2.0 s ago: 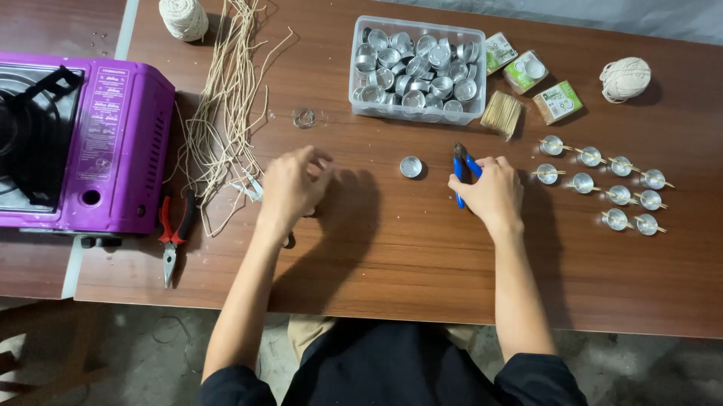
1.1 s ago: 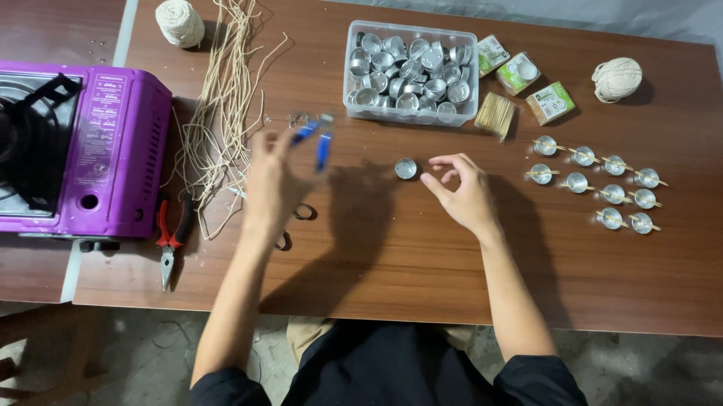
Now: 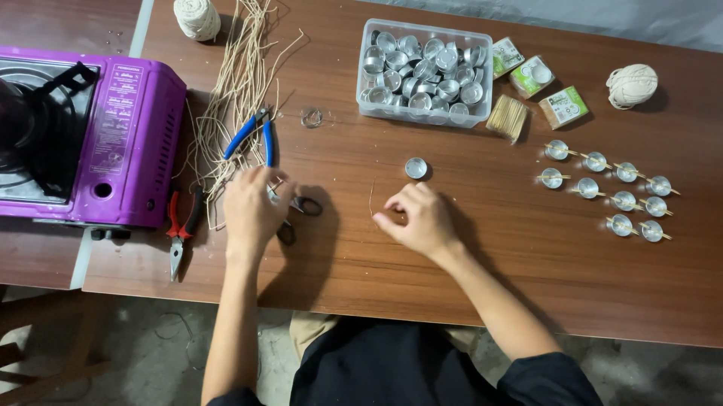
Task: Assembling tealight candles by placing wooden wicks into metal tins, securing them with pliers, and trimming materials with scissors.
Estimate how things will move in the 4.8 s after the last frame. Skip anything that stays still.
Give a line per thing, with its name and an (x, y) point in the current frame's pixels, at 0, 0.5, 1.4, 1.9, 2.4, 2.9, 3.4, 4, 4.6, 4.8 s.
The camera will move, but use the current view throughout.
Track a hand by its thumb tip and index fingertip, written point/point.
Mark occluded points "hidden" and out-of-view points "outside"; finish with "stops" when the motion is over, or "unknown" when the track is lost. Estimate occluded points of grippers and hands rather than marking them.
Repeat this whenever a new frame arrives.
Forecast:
clear pack of toothpicks: (507, 116) (507, 116) (507, 116) (507, 116) (507, 116) (507, 116) (507, 116) (490, 139) stops
left hand: (294, 189)/(284, 180) (369, 217)/(369, 196) (398, 194)/(393, 186) (399, 192)/(388, 185) (394, 188)/(388, 176) (403, 199)/(399, 192) (390, 198)/(387, 185) stops
right hand: (379, 214)/(389, 210) (396, 203)/(396, 200) (425, 201)/(429, 201) (427, 191)/(430, 193) (453, 184)/(454, 185) (437, 200)/(440, 199) (507, 144)/(535, 106) (483, 157)/(503, 128) (495, 171)/(523, 132) (507, 177)/(516, 159)

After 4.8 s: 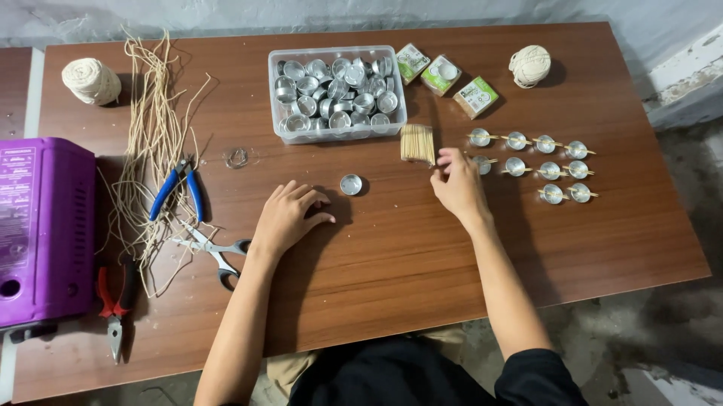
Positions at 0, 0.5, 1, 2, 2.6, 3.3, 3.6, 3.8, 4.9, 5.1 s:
pair of wooden toothpicks: hidden (431, 160) (431, 157) (433, 163) (434, 161) (442, 184) (403, 213) (404, 218) (397, 219) (396, 218)
right hand: (439, 173)/(442, 154) (431, 169)/(434, 167) (431, 170)/(435, 169) (437, 180)/(441, 183) (435, 177)/(442, 177) (449, 202)/(453, 204) (422, 224)/(424, 219) (435, 208)/(439, 189) (399, 230)/(405, 216) (400, 225)/(405, 220)

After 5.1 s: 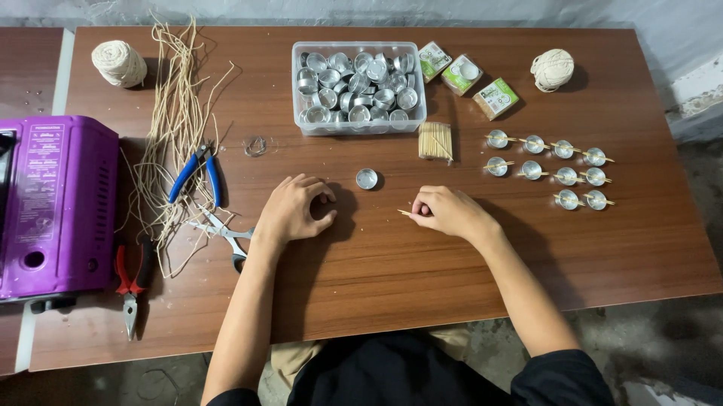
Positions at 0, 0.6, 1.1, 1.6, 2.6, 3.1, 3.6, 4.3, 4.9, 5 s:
black-handled scissors: (228, 236) (228, 236) (228, 236) (228, 236) (251, 236) (279, 238) (272, 241) (263, 245) stops
left hand: (338, 216)/(331, 200) (338, 207)/(332, 196) (330, 201)/(324, 193) (324, 198)/(318, 191) (210, 232)/(208, 227) (206, 235)/(198, 231) (228, 239)/(218, 236) (234, 226)/(231, 223) stops
right hand: (415, 221)/(420, 216) (407, 226)/(415, 221) (417, 229)/(422, 220) (415, 217)/(419, 216) (269, 263)/(273, 236) (296, 263)/(297, 236) (283, 246)/(285, 253) (274, 263)/(274, 250) (271, 264)/(269, 248) (271, 262)/(268, 243)

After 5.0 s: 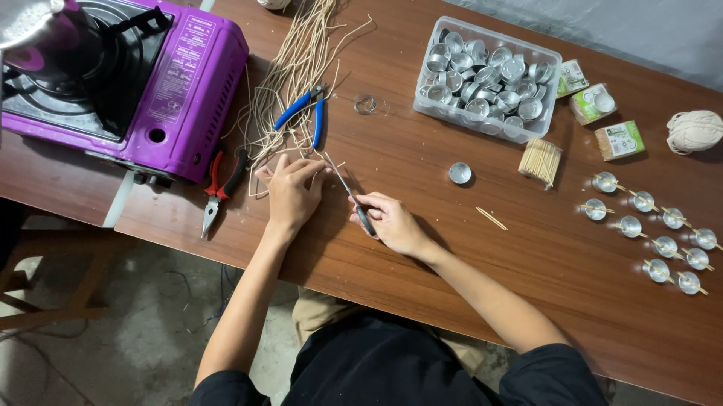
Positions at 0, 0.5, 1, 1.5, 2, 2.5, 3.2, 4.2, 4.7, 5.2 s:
black-handled scissors: (352, 198) (353, 201) (359, 200) (364, 196) (377, 209) (391, 196) stops
short piece of wick: (340, 166) (342, 168) (342, 143) (342, 143) (342, 143) (382, 165) (441, 197) (499, 200) stops
left hand: (326, 170)/(327, 169) (330, 173)/(331, 169) (327, 170)/(329, 166) (300, 180)/(294, 166) (331, 153)/(330, 138) (344, 144)/(333, 140) (429, 203)/(421, 191) (406, 197)/(403, 184) (421, 194)/(415, 182) (439, 179)/(437, 178)
right hand: (349, 218)/(349, 199) (349, 218)/(348, 204) (351, 219)/(352, 203) (374, 222)/(373, 188) (386, 239)/(386, 198) (452, 202)/(473, 169) (454, 201)/(454, 199) (507, 205)/(509, 202) (498, 225)/(502, 219) (496, 222)/(501, 220)

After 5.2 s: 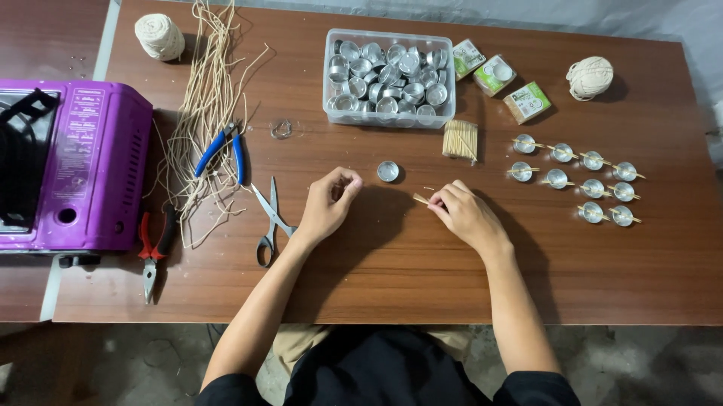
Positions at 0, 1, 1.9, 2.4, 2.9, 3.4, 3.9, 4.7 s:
pair of wooden toothpicks: (425, 201) (427, 198) (428, 200) (400, 217) (385, 185) (381, 192) (387, 182) (382, 192)
left hand: (362, 183)/(361, 183) (363, 183)/(364, 185) (365, 184)/(367, 185) (379, 197)/(382, 192) (377, 195)/(380, 185) (377, 194)/(379, 186) (368, 190)/(368, 182) (375, 199)/(378, 191)
right hand: (433, 208)/(436, 206) (431, 206)/(435, 202) (437, 210)/(441, 211) (405, 224)/(404, 220) (392, 185)/(389, 181) (383, 194)/(380, 190) (392, 189)/(388, 182) (386, 194)/(383, 192)

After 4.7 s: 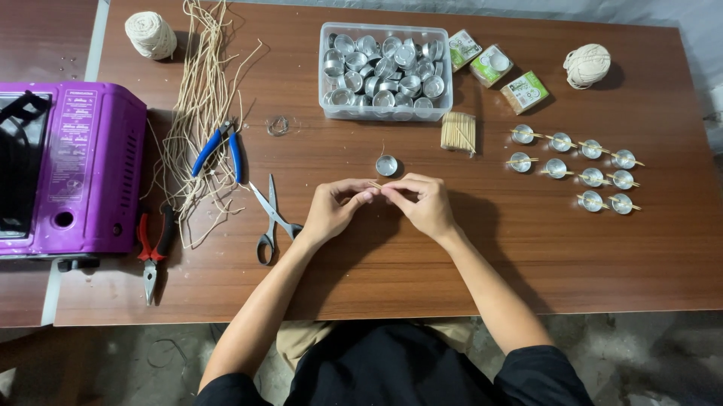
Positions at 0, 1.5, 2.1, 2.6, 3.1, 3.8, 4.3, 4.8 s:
pair of wooden toothpicks: (382, 187) (380, 204) (375, 201) (376, 198) (375, 199) (374, 195) stops
thin piece of wire: (380, 169) (377, 203) (373, 202) (375, 200) stops
left hand: (375, 194)/(378, 186) (375, 218)/(380, 205) (372, 204)/(374, 194) (372, 199)/(373, 187) (371, 198)/(375, 188) (368, 195)/(380, 189) (368, 191)/(381, 189) (372, 193)/(369, 172)
right hand: (386, 189)/(382, 187) (387, 206)/(381, 202) (380, 204)/(375, 196) (381, 201)/(378, 196) (380, 202)/(376, 196) (378, 200)/(374, 201) (379, 197)/(376, 205) (384, 197)/(378, 192)

